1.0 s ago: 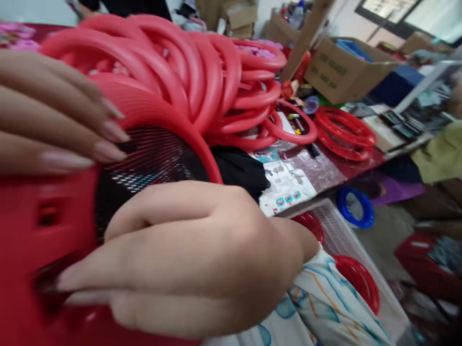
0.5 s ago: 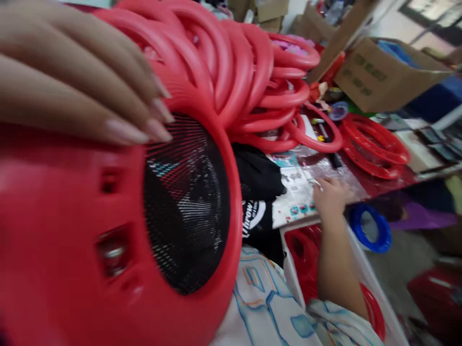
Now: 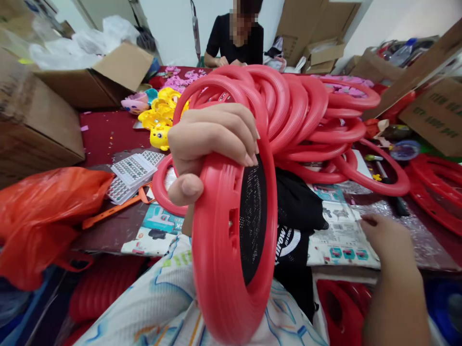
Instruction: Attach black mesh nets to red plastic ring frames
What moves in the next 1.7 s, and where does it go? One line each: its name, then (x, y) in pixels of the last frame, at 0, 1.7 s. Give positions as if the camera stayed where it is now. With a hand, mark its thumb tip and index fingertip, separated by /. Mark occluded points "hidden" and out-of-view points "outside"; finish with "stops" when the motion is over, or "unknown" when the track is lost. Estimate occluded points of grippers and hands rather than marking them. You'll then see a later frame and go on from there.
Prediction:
right hand: (357, 219)/(361, 219) (245, 230)/(230, 222)

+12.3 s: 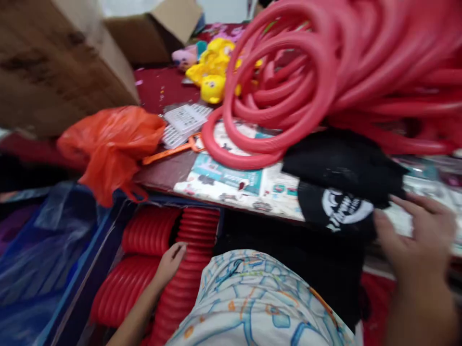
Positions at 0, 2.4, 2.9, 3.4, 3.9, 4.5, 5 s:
red plastic ring frame half with thin wire: hidden hidden outside hidden outside (318, 99) (314, 11)

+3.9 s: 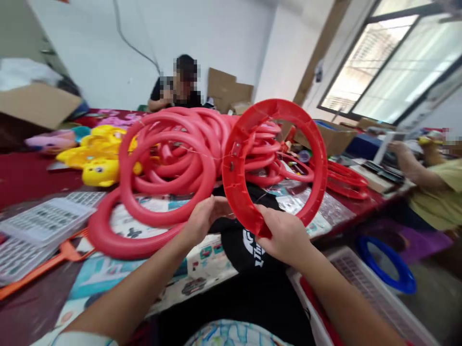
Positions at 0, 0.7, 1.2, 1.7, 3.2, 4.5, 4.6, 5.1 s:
red plastic ring frame half with thin wire: (274, 165) (190, 169) (146, 136) (172, 147) (111, 125) (174, 132) (181, 143) (186, 149)
left hand: (214, 190)/(232, 203) (141, 171)/(161, 166) (148, 163)/(157, 155) (171, 175)/(169, 164) (176, 187)/(154, 177) (204, 194)/(194, 178) (203, 192)/(190, 176) (202, 187)/(181, 173)
right hand: (260, 228)/(252, 205) (225, 210)/(203, 198) (176, 216)/(156, 198) (143, 188)/(146, 199) (272, 184)/(276, 175) (213, 180)/(213, 186) stops

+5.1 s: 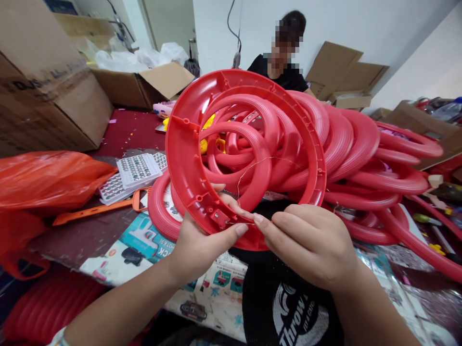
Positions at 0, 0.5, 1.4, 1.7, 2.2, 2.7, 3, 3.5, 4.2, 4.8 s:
red plastic ring frame half with thin wire: (245, 159) (242, 162) (254, 157) (244, 149) (246, 159) (243, 157) (250, 154) (252, 155) stops
left hand: (245, 222)/(226, 190) (235, 210)/(225, 199) (241, 197)/(233, 192) (239, 201)/(226, 191) (235, 201)/(219, 189) (227, 200)/(210, 183) (224, 191)/(221, 184) (236, 193)/(217, 183) (231, 196)/(216, 185) (235, 199)/(212, 185)
right hand: (266, 225)/(262, 224) (258, 222)/(252, 218) (250, 219)/(245, 213) (255, 211)/(253, 209) (251, 217)/(247, 215) (259, 213)/(251, 212) (256, 207)/(252, 207) (254, 208)/(249, 207) (261, 213)/(258, 212) (251, 216)/(250, 207)

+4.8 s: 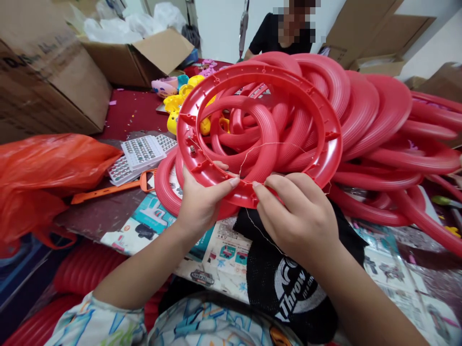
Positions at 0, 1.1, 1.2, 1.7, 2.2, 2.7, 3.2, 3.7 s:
red plastic ring frame half with thin wire: (259, 135) (259, 141) (259, 141) (266, 142) (269, 144) (263, 143) (262, 135) (261, 129)
left hand: (241, 179)/(217, 165) (244, 186)/(213, 163) (243, 186)/(213, 163) (225, 173)/(215, 166) (227, 177)/(213, 168) (227, 177)/(211, 167) (232, 177)/(220, 161) (253, 185)/(238, 161)
right hand: (257, 196)/(256, 187) (257, 200)/(252, 192) (256, 200)/(252, 193) (255, 199)/(255, 199) (256, 199)/(257, 194) (260, 203)/(264, 210) (260, 196)/(257, 192) (252, 191)/(251, 186)

